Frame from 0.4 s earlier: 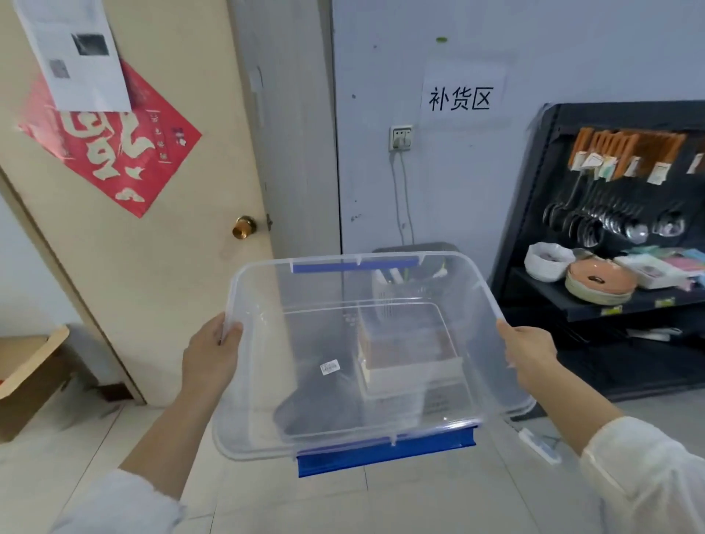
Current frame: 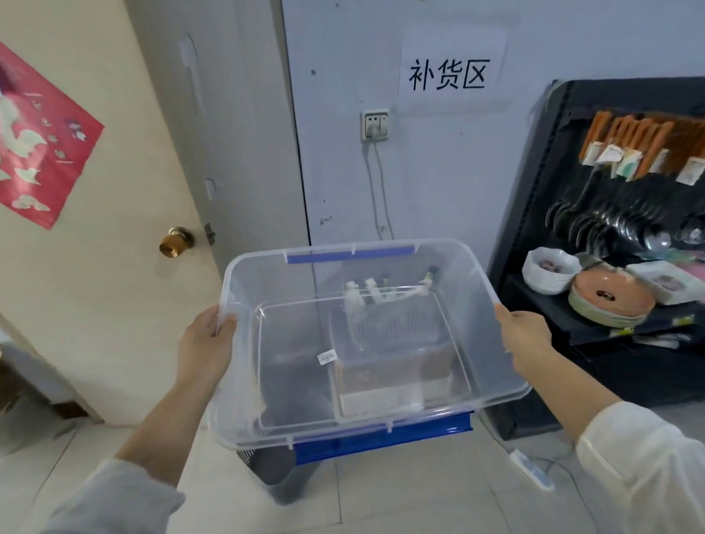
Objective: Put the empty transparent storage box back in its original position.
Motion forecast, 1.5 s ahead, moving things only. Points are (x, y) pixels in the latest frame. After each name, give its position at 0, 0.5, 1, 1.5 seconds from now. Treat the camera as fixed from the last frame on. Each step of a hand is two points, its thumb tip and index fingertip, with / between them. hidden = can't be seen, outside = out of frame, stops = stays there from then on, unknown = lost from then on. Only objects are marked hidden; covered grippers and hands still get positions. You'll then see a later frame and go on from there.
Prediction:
transparent storage box with blue latches: (363, 345) (394, 263) (396, 241) (399, 250)
left hand: (230, 310)/(236, 305) (311, 237)/(313, 239) (327, 224)/(326, 226) (334, 236)/(329, 240)
right hand: (499, 304)/(499, 331) (492, 242)/(492, 256) (472, 224)/(474, 231) (464, 230)/(465, 240)

